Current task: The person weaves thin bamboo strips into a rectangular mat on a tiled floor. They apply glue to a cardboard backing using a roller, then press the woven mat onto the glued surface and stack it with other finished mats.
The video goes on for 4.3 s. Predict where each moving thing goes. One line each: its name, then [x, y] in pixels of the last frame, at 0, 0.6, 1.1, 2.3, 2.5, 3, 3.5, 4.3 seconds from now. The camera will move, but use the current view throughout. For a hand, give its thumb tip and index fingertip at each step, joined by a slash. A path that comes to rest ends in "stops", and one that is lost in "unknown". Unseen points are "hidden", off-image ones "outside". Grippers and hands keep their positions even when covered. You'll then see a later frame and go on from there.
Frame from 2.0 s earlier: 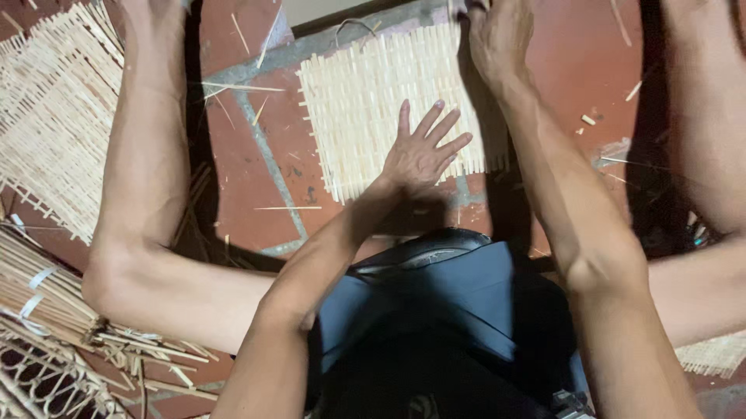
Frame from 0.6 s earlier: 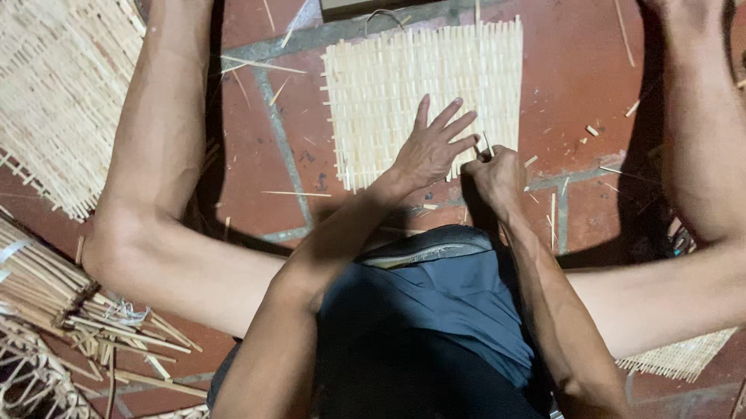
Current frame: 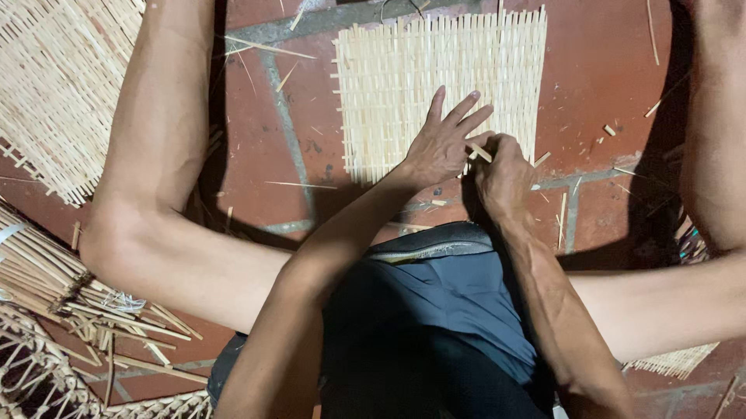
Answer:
flat bamboo stick tool: [483, 152] [501, 146] [503, 154] [476, 135] [465, 136] [411, 158] [423, 150] [413, 152]
left hand: [478, 153]/[495, 131] [463, 149]/[485, 136] [479, 158]/[484, 136] [370, 132]/[356, 74] [374, 131]/[360, 73] [398, 126]/[402, 98] [411, 141]/[403, 106] [409, 144]/[400, 109]
right hand: [482, 153]/[494, 146] [485, 153]/[498, 139] [482, 166]/[489, 170] [467, 152]/[487, 147] [456, 146]/[471, 144] [415, 163]/[425, 163] [413, 162]/[424, 165] [411, 159]/[416, 148]

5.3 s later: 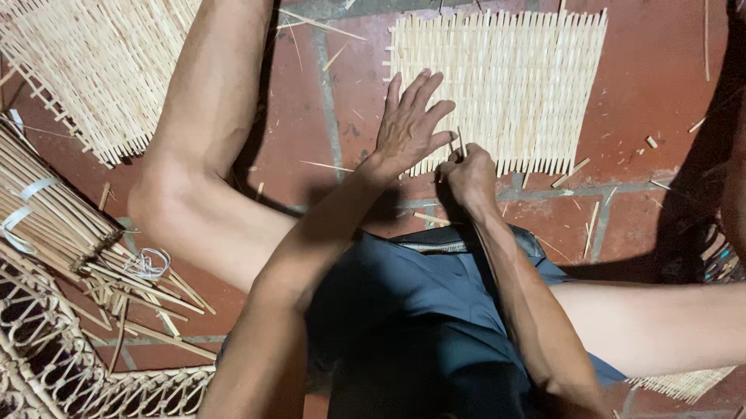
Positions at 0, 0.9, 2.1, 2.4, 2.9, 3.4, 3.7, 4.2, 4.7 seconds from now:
flat bamboo stick tool: [462, 145] outside outside outside [460, 14] [462, 10] [622, 59] [651, 101] [651, 101]
left hand: [451, 139]/[449, 107] [458, 138]/[453, 92] [457, 137]/[461, 101] [456, 138]/[460, 103] [447, 145]/[453, 108] [444, 140]/[449, 104] [449, 95]/[448, 59] [433, 79]/[429, 37] [416, 97]/[402, 56]
right hand: [445, 168]/[454, 167] [475, 32]/[487, 31] [465, 25]/[473, 23] [470, 28]/[466, 3] [456, 37]/[450, 24] [462, 18]/outside [603, 71]/[627, 47] outside outside

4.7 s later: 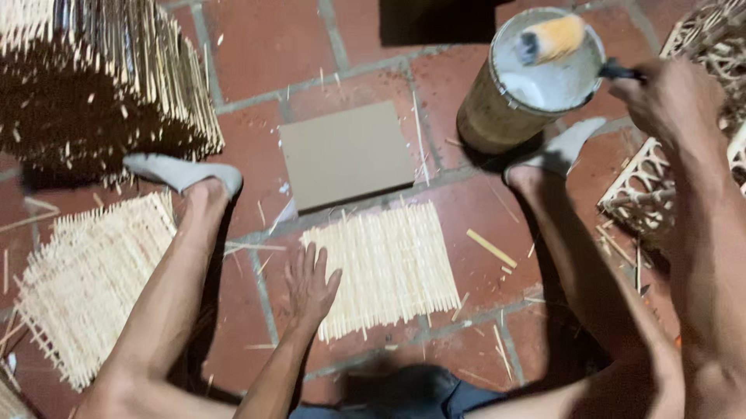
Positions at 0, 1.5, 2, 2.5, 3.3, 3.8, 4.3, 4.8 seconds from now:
orange glue roller with black handle: [583, 52] [569, 70] [446, 62] [398, 125] [400, 108] [412, 144] [397, 114] [348, 166]
left hand: [339, 274]/[322, 250] [342, 265]/[325, 242] [347, 263]/[329, 240] [310, 214]/[299, 205] [308, 203]/[303, 196] [310, 204]/[306, 198] [306, 204]/[302, 198] [295, 209]/[291, 200]
right hand: [613, 93]/[634, 95] [590, 114]/[579, 119] [488, 112]/[487, 100] [439, 113]/[432, 104] [425, 93]/[427, 84] [433, 170]/[442, 152] [407, 147]/[419, 144] [363, 200]/[369, 196]

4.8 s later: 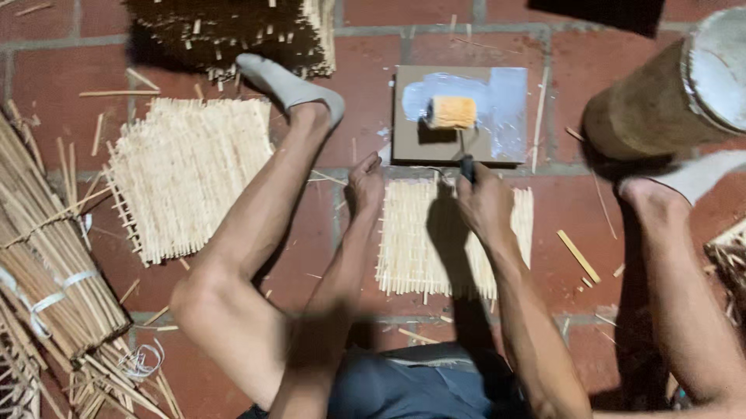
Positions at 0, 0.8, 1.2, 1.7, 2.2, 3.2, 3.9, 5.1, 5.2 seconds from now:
orange glue roller with black handle: [459, 135] [430, 153] [496, 136] [461, 69] [552, 71] [498, 105] [480, 88] [741, 143] [735, 126]
left hand: [379, 162]/[375, 152] [363, 195]/[369, 178] [379, 201]/[385, 193] [425, 225]/[421, 211] [426, 226]/[421, 212] [425, 228]/[421, 213] [423, 227]/[418, 213] [374, 165]/[373, 164] [373, 138]/[371, 149]
right hand: [464, 175]/[469, 172] [451, 184]/[454, 173] [542, 129]/[537, 126] [497, 64]/[505, 54] [581, 74]/[581, 55] [532, 99]/[540, 90] [511, 113]/[515, 109] [708, 217]/[710, 200] [658, 193]/[655, 177]

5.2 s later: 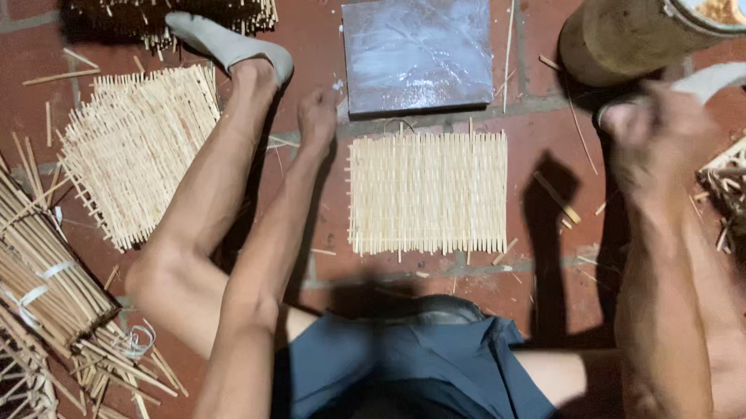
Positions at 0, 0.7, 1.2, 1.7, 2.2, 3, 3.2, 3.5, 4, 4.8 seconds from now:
grey-brown cardboard sheet: [417, 54] [420, 60] [427, 54] [442, 190] [435, 196] [444, 191] [446, 190] [445, 189] [443, 191] [446, 196]
left hand: [333, 91]/[334, 103] [346, 40]/[352, 67] [306, 23]/[325, 60] [362, 202]/[359, 186] [362, 218]/[370, 212] [371, 210]/[384, 198] [370, 208]/[384, 197] [370, 204]/[385, 194] [377, 201]/[386, 195] [423, 232]/[420, 216]
right hand: [641, 111]/[637, 93] [498, 42]/[491, 55] [536, 58]/[519, 33] [518, 200]/[515, 184] [500, 218]/[501, 194] [512, 220]/[514, 191] [514, 220]/[515, 191] [514, 217]/[517, 189] [508, 213]/[506, 193] [507, 189]/[513, 192]

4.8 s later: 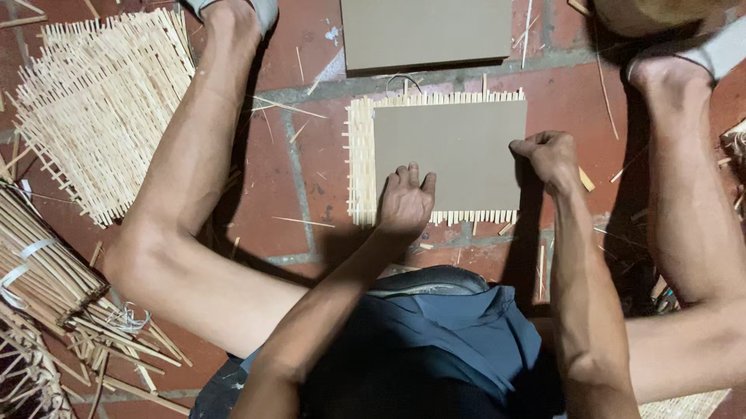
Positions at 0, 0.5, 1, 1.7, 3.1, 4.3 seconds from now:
woven bamboo mat: [435, 158] [425, 162] [406, 168] [289, 103] [395, 90] [394, 89]
left hand: [424, 196]/[421, 179] [408, 203]/[398, 170] [372, 186]/[386, 161] [319, 151]/[329, 124] [333, 109]/[335, 97] [325, 89]/[330, 82]
right hand: [514, 147]/[520, 151] [500, 174]/[507, 175] [459, 296]/[460, 288] [448, 167]/[441, 144] [491, 86]/[502, 84] [481, 113]/[483, 126]

